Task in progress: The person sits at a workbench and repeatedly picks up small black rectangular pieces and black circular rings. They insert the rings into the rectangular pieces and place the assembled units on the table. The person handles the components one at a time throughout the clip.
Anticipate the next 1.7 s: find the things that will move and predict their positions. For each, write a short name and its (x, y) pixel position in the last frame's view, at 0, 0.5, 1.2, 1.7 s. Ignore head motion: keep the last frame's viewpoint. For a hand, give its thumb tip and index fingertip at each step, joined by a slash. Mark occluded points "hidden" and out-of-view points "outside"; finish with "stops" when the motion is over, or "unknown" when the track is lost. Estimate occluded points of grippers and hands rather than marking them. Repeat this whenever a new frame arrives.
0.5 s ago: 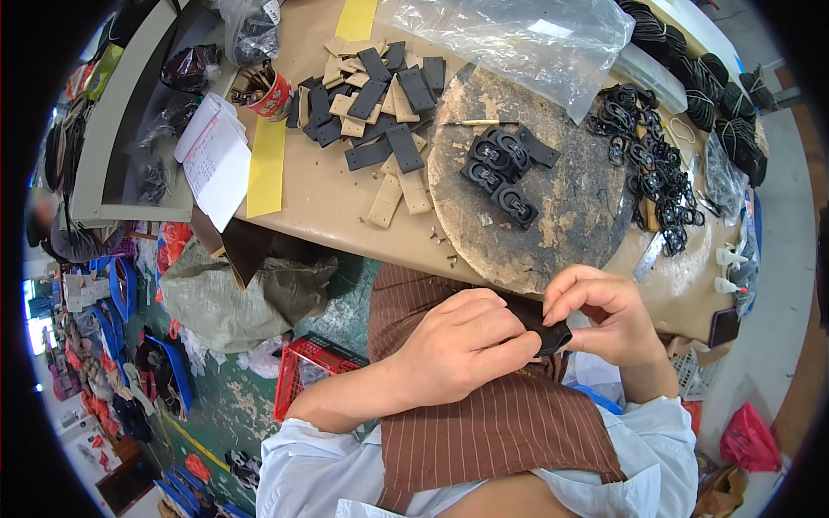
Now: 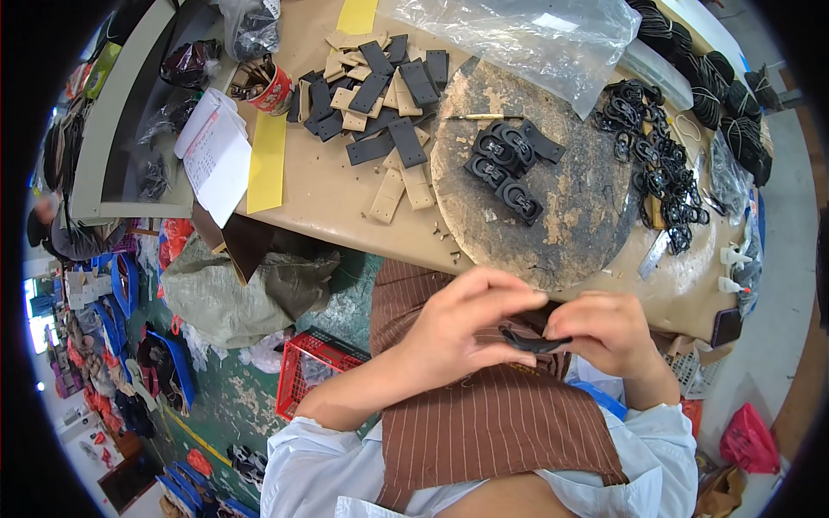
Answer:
black rectangular piece with ring buckle: (534, 342) (523, 344) (535, 266) (513, 190)
left hand: (528, 354)/(528, 319) (514, 355)/(503, 323) (530, 263)/(525, 277) (517, 205)/(499, 163)
right hand: (556, 347)/(555, 332) (554, 345)/(548, 335) (558, 273)/(551, 248) (622, 96)/(621, 80)

